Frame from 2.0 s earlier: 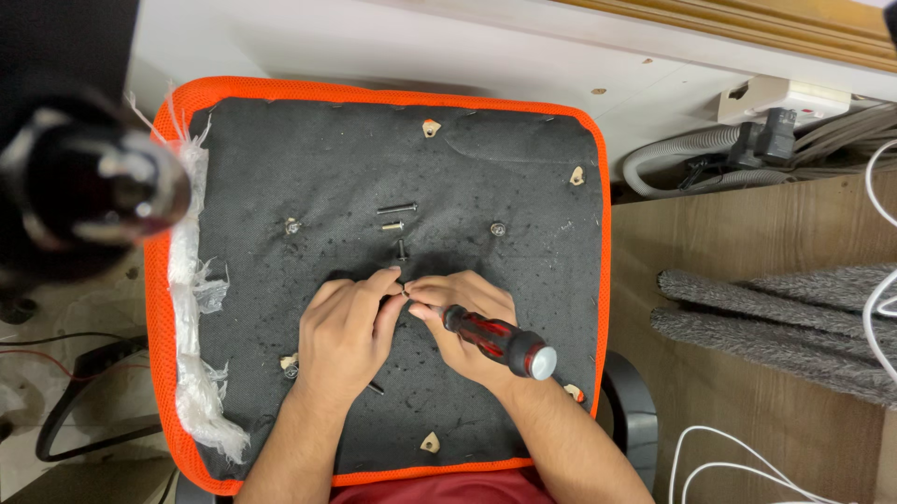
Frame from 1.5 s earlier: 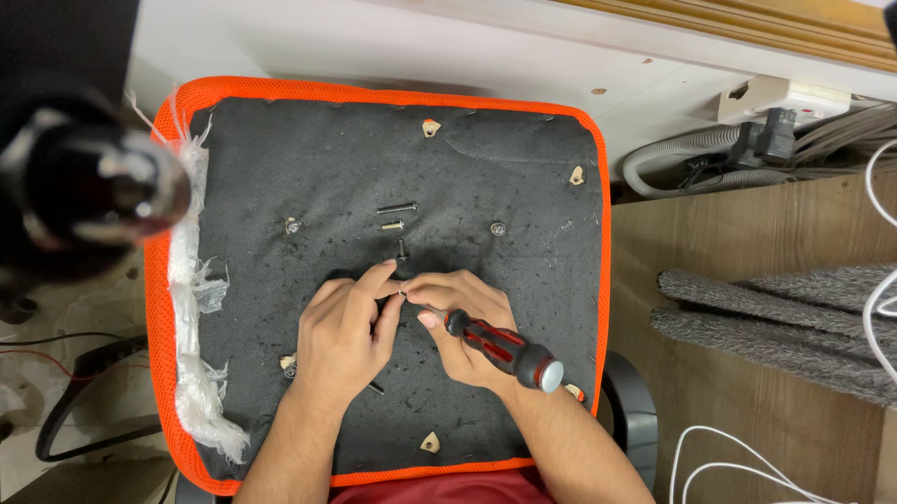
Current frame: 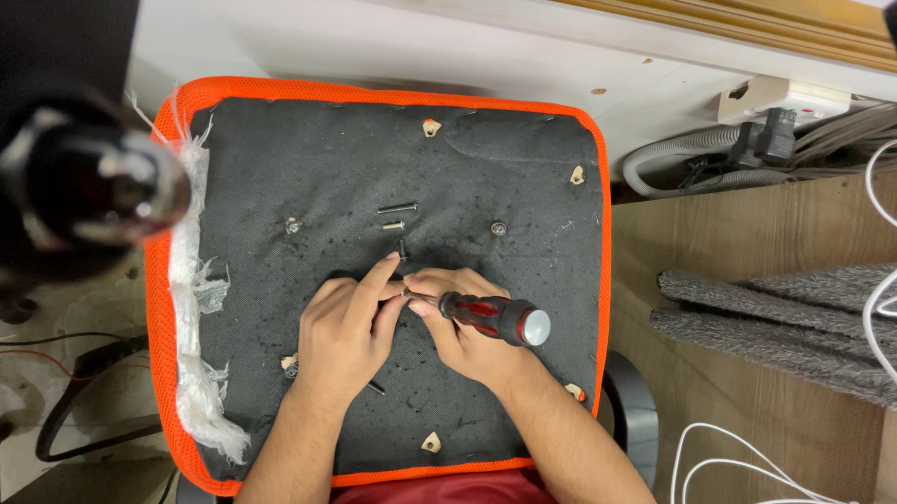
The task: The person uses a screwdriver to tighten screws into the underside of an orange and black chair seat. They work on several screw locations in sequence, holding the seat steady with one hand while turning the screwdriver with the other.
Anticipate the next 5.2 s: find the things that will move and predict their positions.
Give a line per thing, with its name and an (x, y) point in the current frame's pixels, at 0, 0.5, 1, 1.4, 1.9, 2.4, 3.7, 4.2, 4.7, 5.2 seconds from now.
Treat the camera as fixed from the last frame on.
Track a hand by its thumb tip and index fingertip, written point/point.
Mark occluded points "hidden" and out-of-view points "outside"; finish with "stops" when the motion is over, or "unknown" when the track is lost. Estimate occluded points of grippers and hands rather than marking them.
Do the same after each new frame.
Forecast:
red and black screwdriver: (475, 312) (479, 329) (482, 321) (487, 309) (479, 312) (480, 291) (469, 331) (474, 323) stops

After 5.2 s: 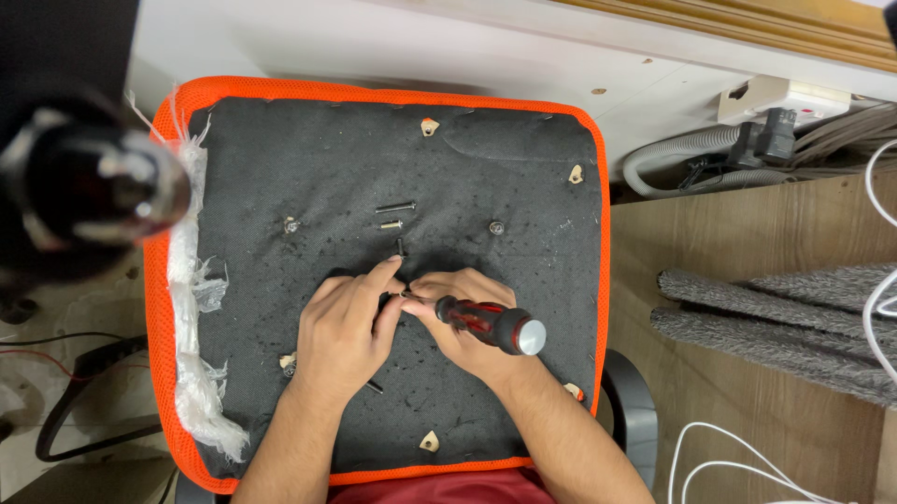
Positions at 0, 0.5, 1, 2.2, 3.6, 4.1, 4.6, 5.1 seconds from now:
red and black screwdriver: (471, 318) (464, 322) (461, 332) (482, 326) (541, 294) (515, 329) (493, 337) (478, 335)
left hand: (403, 294)/(396, 259) (399, 292)/(397, 261) (402, 292)/(395, 261) (402, 294)/(397, 263) (401, 295)/(389, 258) (403, 301)/(400, 286) stops
right hand: (404, 309)/(418, 293) (404, 307)/(415, 291) (400, 311)/(412, 293) (412, 309)/(410, 286) (455, 285)/(457, 282) (427, 308)/(434, 297) (414, 312)/(421, 302) (397, 314)/(420, 298)

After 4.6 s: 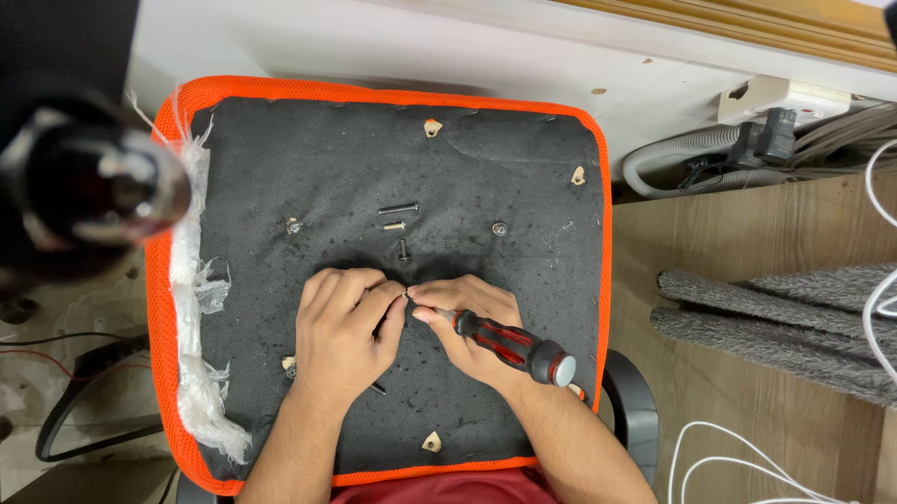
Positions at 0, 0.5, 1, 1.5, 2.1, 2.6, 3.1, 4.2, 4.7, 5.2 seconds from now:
red and black screwdriver: (493, 337) (478, 335) (467, 346) (484, 341) (508, 323) (474, 318) (462, 350) (469, 356) (478, 360) (484, 348)
left hand: (402, 298)/(400, 291) (405, 297)/(403, 291) (403, 297)/(403, 289) (405, 300)/(403, 277) (413, 302)/(407, 279) (413, 299)/(407, 272) (407, 298)/(394, 263) (404, 297)/(402, 273) (404, 297)/(398, 269) (404, 294)/(400, 265)
right hand: (414, 312)/(421, 302) (396, 314)/(420, 297) (393, 315)/(412, 298) (396, 315)/(419, 296) (419, 310)/(424, 288) (416, 308)/(419, 302) (402, 315)/(416, 303) stops

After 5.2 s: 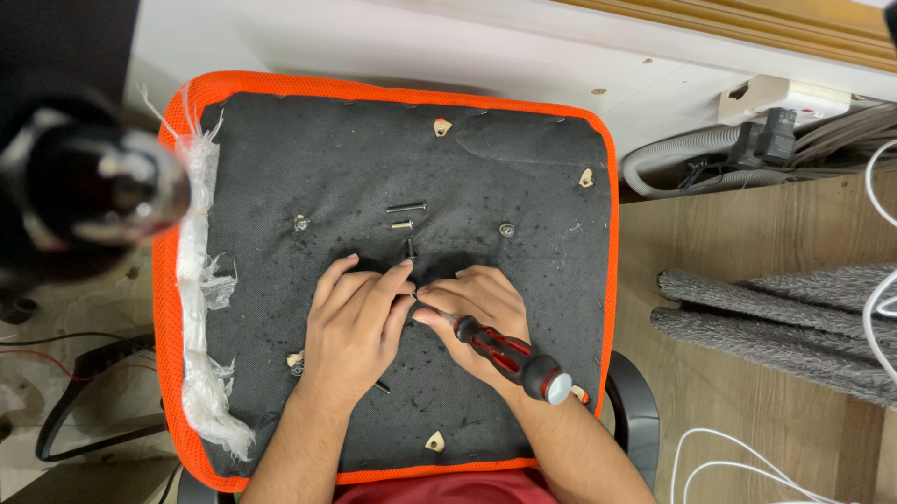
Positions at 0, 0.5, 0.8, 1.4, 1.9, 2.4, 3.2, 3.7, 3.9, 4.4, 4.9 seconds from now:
red and black screwdriver: (492, 347) (493, 343) (500, 344) (502, 346) (504, 342) (506, 354) (507, 345) (494, 375) (503, 333) (516, 329) (524, 335)
left hand: (412, 292)/(408, 264) (411, 293)/(411, 265) (411, 292)/(407, 260) (415, 296)/(412, 256) (415, 297)/(412, 257) (417, 297)/(412, 257) (419, 296)/(413, 260) (412, 294)/(408, 262) (414, 298)/(411, 265) (415, 298)/(415, 283) (417, 297)/(419, 287)
right hand: (410, 319)/(423, 297) (409, 314)/(424, 296) (419, 313)/(424, 294) (412, 313)/(429, 301) (425, 312)/(426, 293) (423, 316)/(428, 298) (413, 313)/(429, 298) (406, 315)/(422, 303) (407, 309)/(426, 297) (419, 304)/(430, 292) (435, 307)/(435, 290)

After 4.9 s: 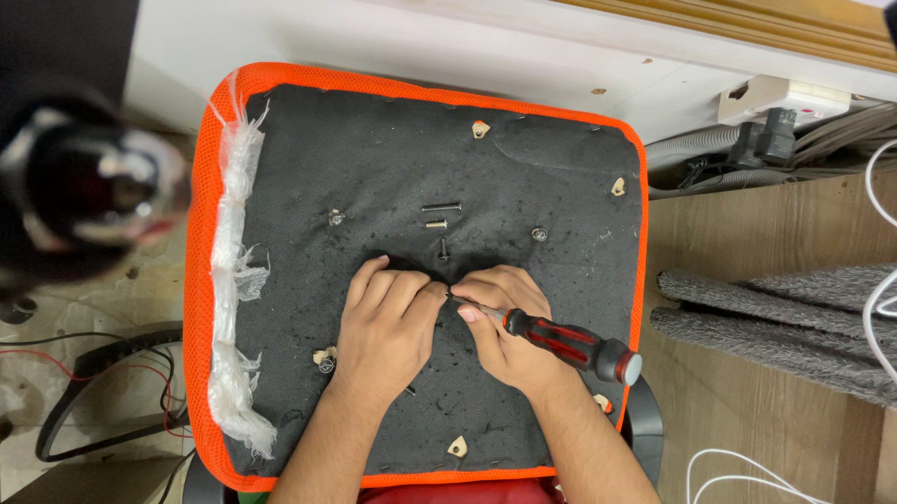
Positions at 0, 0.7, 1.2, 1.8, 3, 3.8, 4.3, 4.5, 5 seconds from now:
red and black screwdriver: (548, 336) (526, 338) (538, 339) (579, 332) (429, 268) (428, 267) (431, 261) stops
left hand: (439, 297)/(442, 286) (437, 297)/(439, 285) (433, 297)/(437, 288) (435, 295)/(438, 287) (428, 280)/(420, 284) (428, 279)/(424, 277) stops
right hand: (459, 306)/(458, 290) (442, 310)/(457, 296) (446, 304)/(449, 298) (485, 298)/(477, 297) (455, 302)/(460, 292) stops

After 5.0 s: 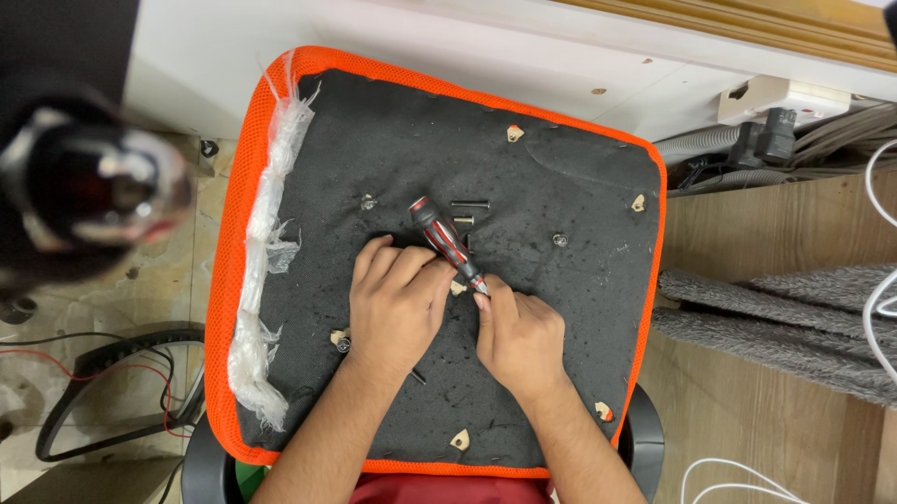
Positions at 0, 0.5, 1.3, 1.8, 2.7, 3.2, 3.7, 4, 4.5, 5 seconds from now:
red and black screwdriver: (455, 253) (454, 251) (454, 251) (457, 254) (453, 252) (454, 253) (451, 255) (453, 252) (453, 252) (573, 362)
right hand: (481, 293)/(485, 284) (479, 291)/(483, 279) (478, 291)/(483, 280) (483, 293)/(489, 282) (480, 293)/(484, 280) (480, 292)/(485, 282) (479, 294)/(482, 281) (479, 294)/(483, 280) (479, 294)/(483, 283) (513, 303)/(508, 295)

